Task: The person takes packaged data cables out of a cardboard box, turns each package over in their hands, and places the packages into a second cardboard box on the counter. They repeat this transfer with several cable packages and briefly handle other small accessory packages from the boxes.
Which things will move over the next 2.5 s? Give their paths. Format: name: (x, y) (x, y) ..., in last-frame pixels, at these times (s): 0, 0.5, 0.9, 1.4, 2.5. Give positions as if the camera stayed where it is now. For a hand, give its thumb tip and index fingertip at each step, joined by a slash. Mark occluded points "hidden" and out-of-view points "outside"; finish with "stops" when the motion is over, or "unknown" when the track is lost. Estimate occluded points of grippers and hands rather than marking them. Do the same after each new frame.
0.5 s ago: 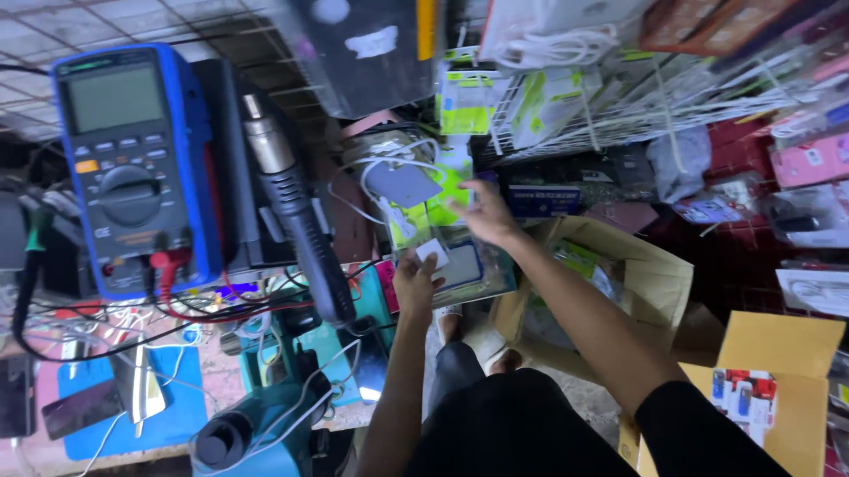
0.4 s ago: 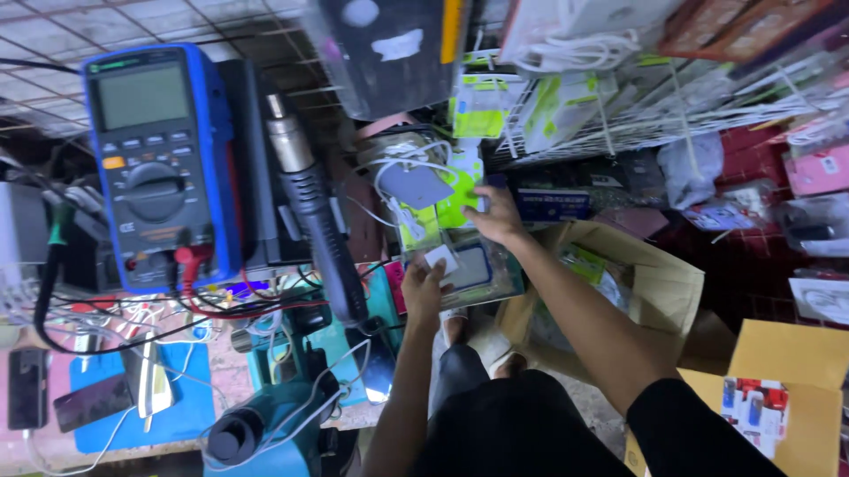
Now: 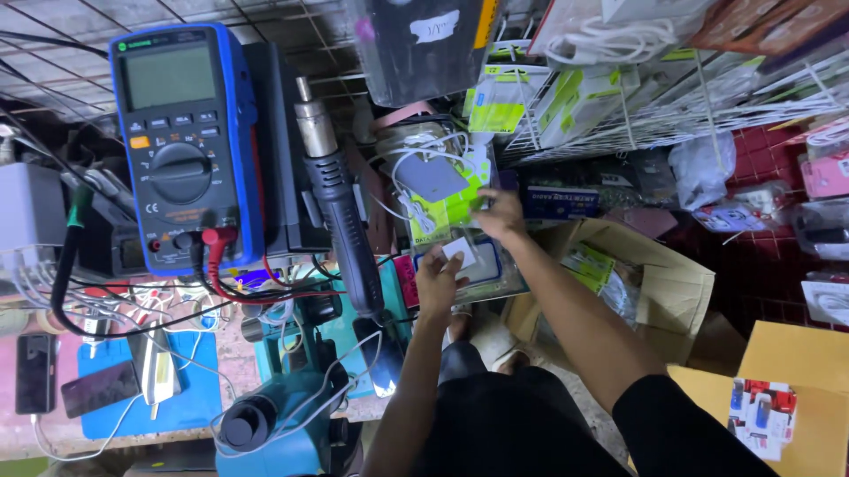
white and green data cable package: (468, 189) (526, 227) (635, 273) (813, 276) (811, 340)
small clear plastic case with white insert: (458, 252) (490, 272) (606, 290) (772, 295) outside
left hand: (459, 256)/(447, 247) (484, 272)/(489, 270) (605, 284)/(606, 265) (772, 282)/(759, 263) (755, 336)/(762, 284)
right hand: (469, 212)/(477, 197) (546, 246)/(547, 233) (649, 307)/(652, 288) (805, 321)/(838, 291) outside

